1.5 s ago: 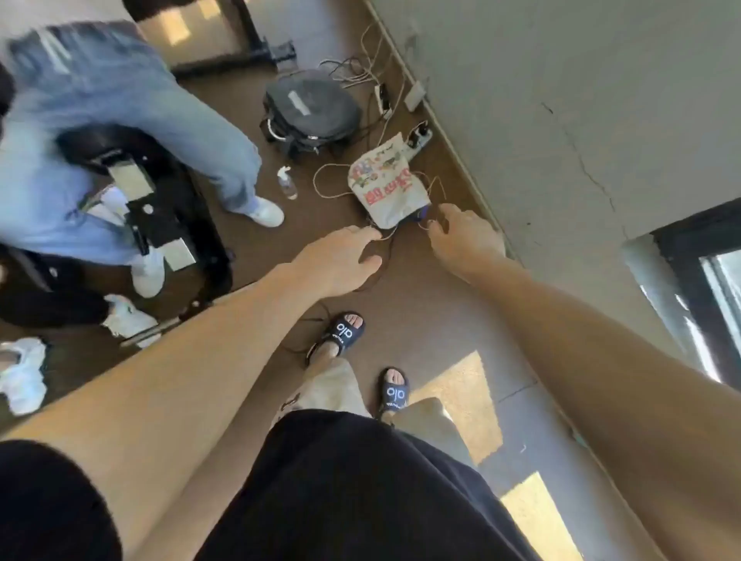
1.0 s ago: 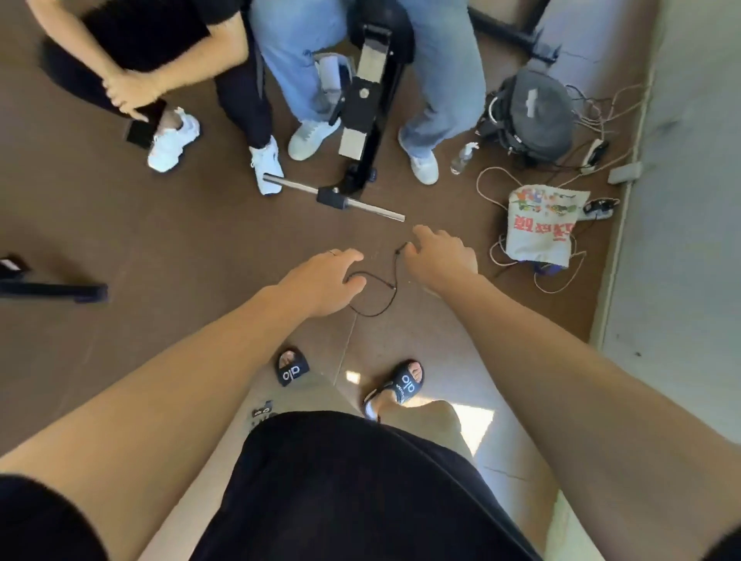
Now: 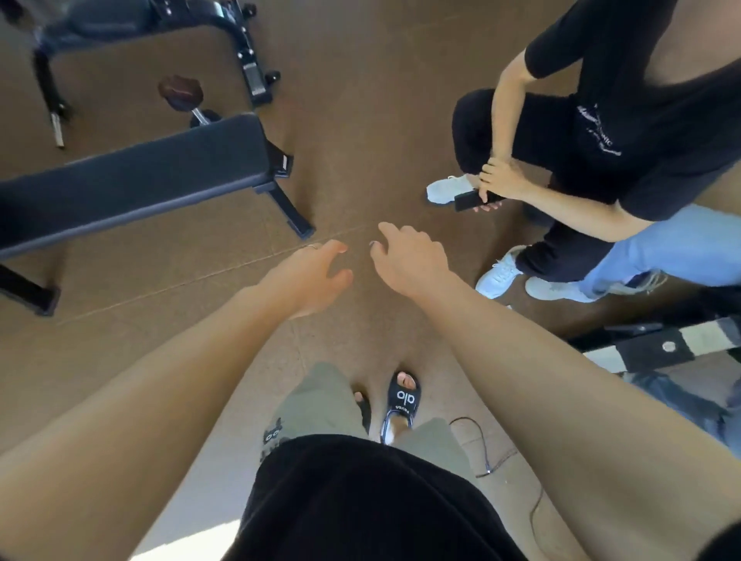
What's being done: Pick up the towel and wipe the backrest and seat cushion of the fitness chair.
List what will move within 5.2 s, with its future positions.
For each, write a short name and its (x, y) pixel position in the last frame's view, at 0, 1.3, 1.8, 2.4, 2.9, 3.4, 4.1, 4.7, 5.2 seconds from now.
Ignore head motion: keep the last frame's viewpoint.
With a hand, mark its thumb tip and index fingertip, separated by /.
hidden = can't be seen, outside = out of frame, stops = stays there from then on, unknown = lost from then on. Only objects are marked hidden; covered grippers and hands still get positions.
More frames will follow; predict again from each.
brown towel: (181, 91) (181, 91) (181, 91) (181, 91) (181, 91) (181, 91) (184, 90) (135, 33) (108, 2)
left hand: (352, 269)/(345, 243) outside outside outside outside (116, 25)/(119, 33) (170, 79)/(167, 83) (127, 26)/(129, 24) outside
right hand: (377, 240)/(383, 227) outside outside outside outside (134, 29)/(144, 31) (178, 81)/(184, 82) (125, 23)/(126, 22) outside

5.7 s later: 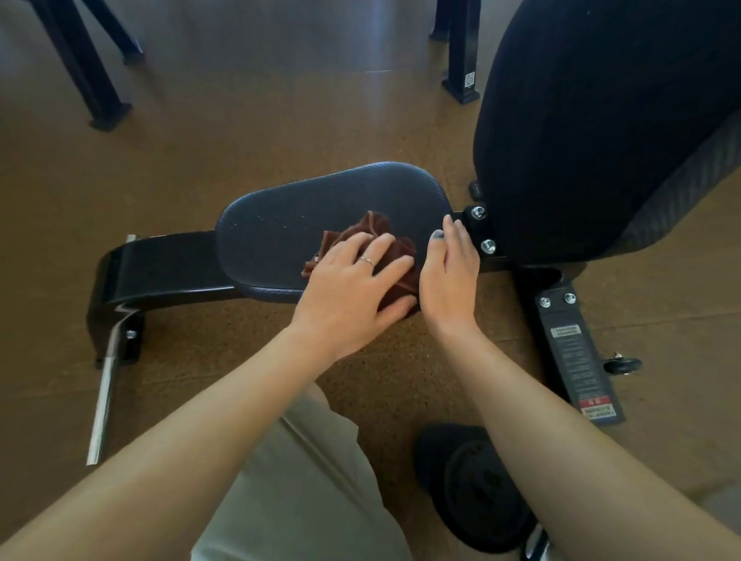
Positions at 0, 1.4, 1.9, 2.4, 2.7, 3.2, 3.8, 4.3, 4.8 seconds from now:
brown towel: (368, 254) (342, 275) (327, 274) (317, 267) (342, 244) (360, 213) (421, 191) (410, 199) (318, 204)
left hand: (406, 293)/(401, 258) (342, 300)/(350, 271) (324, 301)/(337, 261) (318, 285)/(323, 249) (355, 248)/(350, 218) (368, 210)/(361, 184) (424, 184)/(419, 165) (412, 196)/(409, 177) (323, 192)/(313, 177)

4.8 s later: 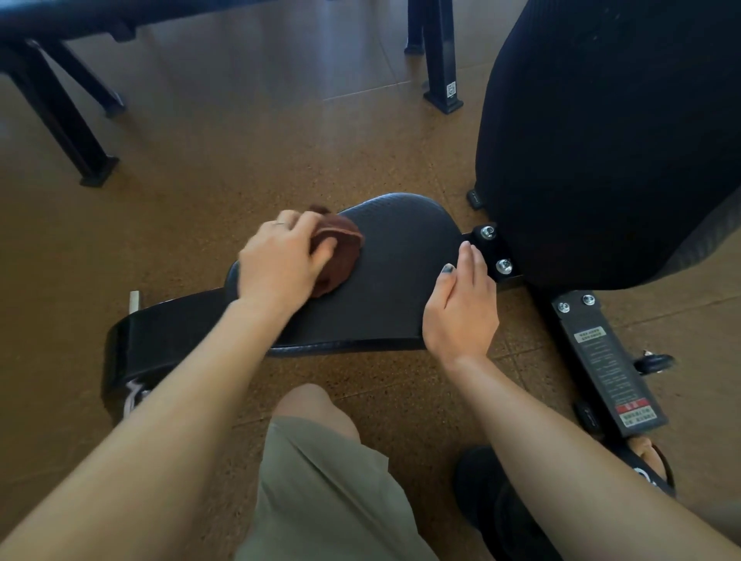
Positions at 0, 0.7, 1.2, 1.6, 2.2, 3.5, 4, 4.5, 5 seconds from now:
brown towel: (328, 250) (316, 316) (274, 292) (259, 265) (328, 301) (447, 287) (451, 268) (375, 235) (358, 253)
left hand: (331, 237)/(319, 221) (318, 319)/(307, 289) (268, 283)/(250, 263) (254, 243)/(241, 241) (334, 299)/(325, 277) (457, 281)/(454, 250) (459, 260)/(457, 238) (377, 225)/(364, 212) (360, 245)/(354, 221)
right hand: (451, 265)/(468, 240) (454, 267)/(468, 240) (452, 267)/(468, 240) (450, 267)/(468, 241) (453, 266)/(470, 240) (488, 256)/(467, 256) (488, 249)/(470, 251) (475, 246)/(474, 239) (474, 247)/(473, 240)

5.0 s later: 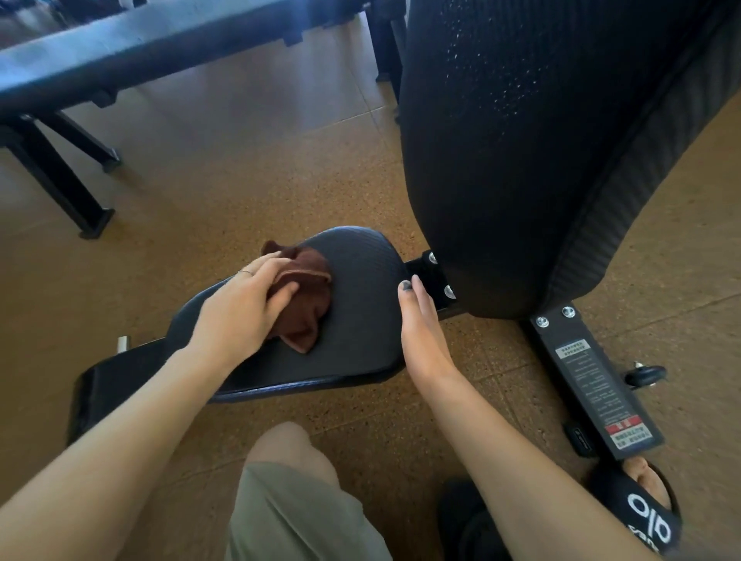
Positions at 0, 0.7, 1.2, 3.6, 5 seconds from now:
brown towel: (295, 293) (359, 287) (371, 321) (461, 204) (423, 238)
left hand: (294, 285)/(291, 260) (357, 276)/(351, 253) (374, 306)/(375, 282) (444, 176)/(427, 150) (408, 208)/(421, 229)
right hand: (405, 279)/(414, 268) (406, 281)/(416, 271) (410, 271)/(409, 276) outside/(702, 34) (693, 125)/(666, 105)

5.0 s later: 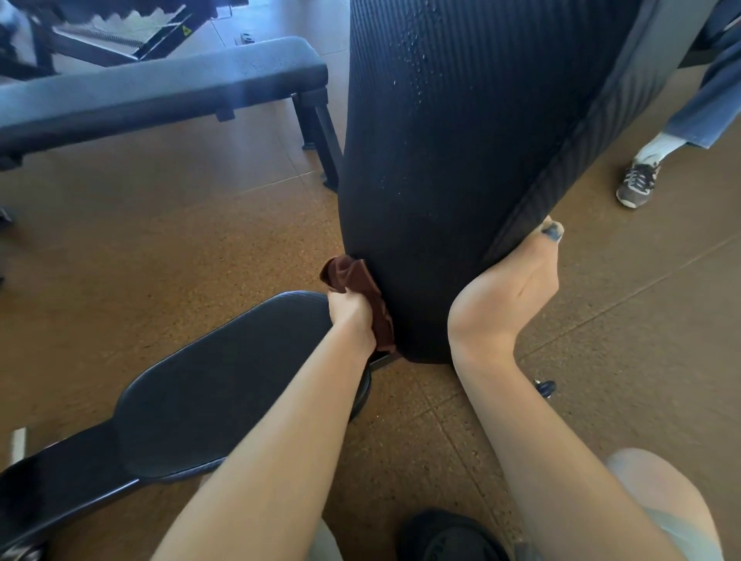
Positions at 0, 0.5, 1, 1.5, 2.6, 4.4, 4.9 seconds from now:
brown towel: (362, 298) (376, 260) (387, 209) (379, 178) outside outside (394, 204)
left hand: (349, 275)/(360, 290) (372, 226)/(368, 218) (378, 169)/(378, 153) (365, 132)/(349, 119) outside outside unknown
right hand: (522, 239)/(505, 230) (545, 235)/(500, 230) (558, 226)/(507, 210) (615, 134)/(570, 126) outside unknown

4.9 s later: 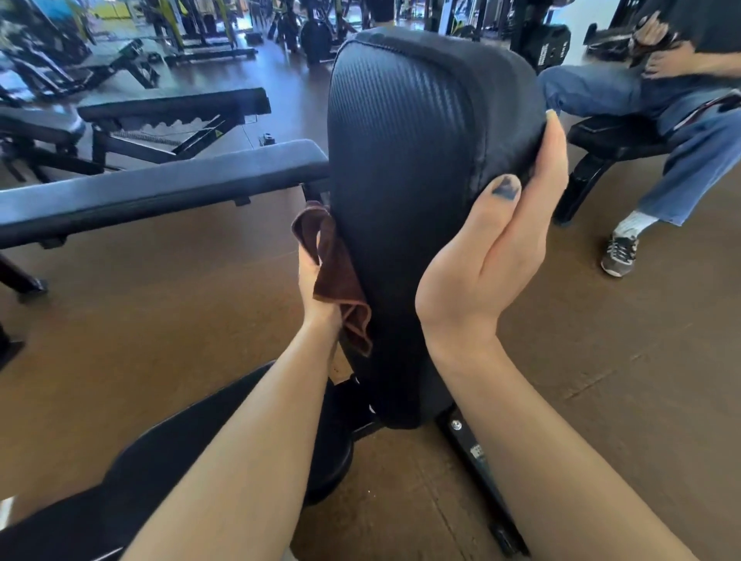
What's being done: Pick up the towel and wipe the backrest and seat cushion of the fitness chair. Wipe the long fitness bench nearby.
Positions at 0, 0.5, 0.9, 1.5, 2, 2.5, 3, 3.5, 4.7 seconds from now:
brown towel: (365, 283) (361, 379) (382, 412) outside hidden outside outside outside (283, 112)

